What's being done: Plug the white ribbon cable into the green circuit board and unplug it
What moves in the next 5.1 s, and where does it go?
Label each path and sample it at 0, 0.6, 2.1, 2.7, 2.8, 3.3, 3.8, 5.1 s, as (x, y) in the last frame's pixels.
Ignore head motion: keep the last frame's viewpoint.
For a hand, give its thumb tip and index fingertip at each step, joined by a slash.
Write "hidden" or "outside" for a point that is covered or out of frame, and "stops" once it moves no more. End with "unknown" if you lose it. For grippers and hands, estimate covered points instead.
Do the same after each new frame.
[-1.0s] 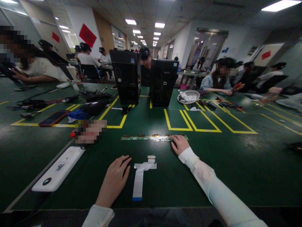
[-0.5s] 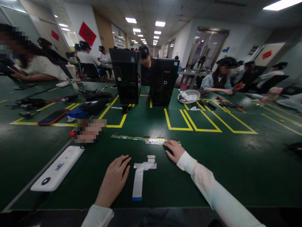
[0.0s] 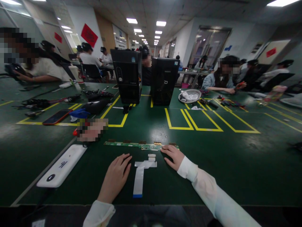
long green circuit board: (141, 146) (142, 147) (142, 145) (143, 146) (143, 146) (141, 145) (139, 145) (208, 148)
white ribbon cable with blue tip: (140, 172) (138, 165) (145, 163) (147, 166) (145, 166) (144, 166) (144, 166) (211, 166)
left hand: (130, 164)/(132, 157) (155, 167)/(157, 160) (154, 163)/(160, 156) (150, 158)/(154, 150) (144, 159)/(148, 151) (126, 166)/(129, 158) (128, 164)/(130, 156) (128, 164)/(130, 156)
right hand: (165, 158)/(160, 151) (164, 157)/(159, 149) (164, 158)/(159, 149) (164, 158)/(159, 149) (164, 158)/(159, 149) (160, 162)/(154, 154) (156, 167)/(152, 154) (229, 172)/(221, 162)

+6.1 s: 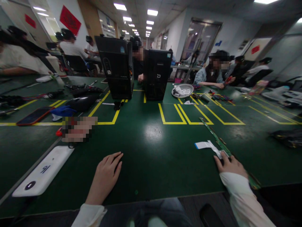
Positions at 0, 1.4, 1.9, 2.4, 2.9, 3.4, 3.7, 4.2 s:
long green circuit board: (223, 145) (228, 136) stops
white ribbon cable with blue tip: (208, 145) (213, 137) (193, 135) (153, 142) (132, 163) (129, 168) stops
right hand: (215, 157)/(220, 153) (219, 142)/(226, 144) (204, 139)/(202, 135) (166, 143)/(162, 139) (148, 160)/(142, 153) (146, 165)/(140, 155) (172, 136)/(173, 129) (211, 133)/(220, 133)

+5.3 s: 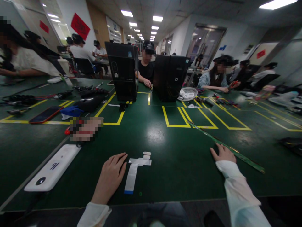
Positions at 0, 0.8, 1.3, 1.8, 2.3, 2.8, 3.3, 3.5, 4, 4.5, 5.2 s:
long green circuit board: (222, 144) (209, 142) (186, 138) (162, 136) (147, 140) (140, 143) stops
white ribbon cable with blue tip: (133, 169) (133, 169) (133, 169) (133, 169) (133, 169) (133, 169) (133, 169) (146, 162) (140, 160) stops
right hand: (211, 148)/(217, 144) (225, 150)/(231, 151) (205, 148)/(206, 144) (183, 146)/(181, 139) (172, 150)/(170, 142) (162, 153)/(159, 144) (158, 153)/(156, 145) (158, 154)/(155, 145) (157, 155)/(155, 146) stops

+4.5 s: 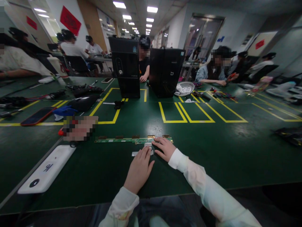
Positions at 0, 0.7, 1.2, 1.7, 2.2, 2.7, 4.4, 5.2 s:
long green circuit board: (134, 140) (133, 140) (134, 140) (134, 140) (133, 140) (133, 141) (226, 137) (230, 131)
white ribbon cable with blue tip: (137, 156) (138, 158) (138, 157) (141, 161) (139, 160) (139, 159) (214, 140) (218, 134)
left hand: (153, 160)/(151, 149) (150, 160)/(152, 149) (153, 160)/(152, 149) (143, 158)/(145, 147) (122, 162)/(123, 152) stops
right hand: (155, 151)/(152, 143) (156, 153)/(152, 143) (156, 153)/(152, 143) (156, 150)/(153, 141) (157, 149)/(152, 143) (149, 156)/(146, 146) (226, 146)/(228, 143) (225, 136)/(229, 136)

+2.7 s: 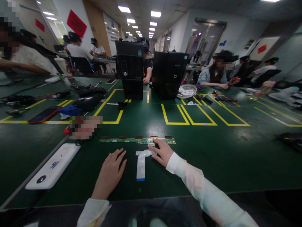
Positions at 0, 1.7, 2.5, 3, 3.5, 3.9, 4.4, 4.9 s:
long green circuit board: (137, 141) (229, 140) (233, 134) stops
white ribbon cable with blue tip: (142, 160) (217, 142) (221, 137) (209, 137) (175, 139) (152, 151) (131, 170) (131, 170)
right hand: (152, 156)/(148, 147) (228, 149)/(231, 146) (227, 139)/(232, 140) (216, 138)/(216, 135) (182, 138)/(178, 134) (161, 148)/(157, 142) (145, 167)/(140, 158) (174, 139)/(172, 133)

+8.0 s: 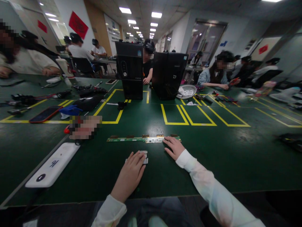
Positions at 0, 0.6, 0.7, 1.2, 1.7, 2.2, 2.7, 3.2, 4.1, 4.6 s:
long green circuit board: (144, 139) (141, 141) (141, 141) (141, 142) (141, 141) (141, 142) (140, 142) (140, 142) (208, 141) (225, 144)
white ribbon cable with blue tip: (142, 161) (143, 158) (143, 158) (144, 158) (144, 157) (147, 162) (145, 162) (146, 163) (208, 156) (213, 148)
left hand: (144, 165)/(148, 156) (158, 162)/(158, 152) (158, 162)/(158, 152) (159, 161)/(158, 151) (159, 160)/(159, 151) (147, 158)/(148, 149) (125, 162)/(125, 153) stops
right hand: (165, 148)/(162, 141) (161, 154)/(159, 145) (161, 154)/(158, 144) (161, 154)/(158, 145) (161, 155)/(158, 145) (161, 154)/(158, 144) (161, 154)/(155, 147) (157, 162)/(153, 150) (220, 160)/(214, 150) (224, 154)/(226, 150)

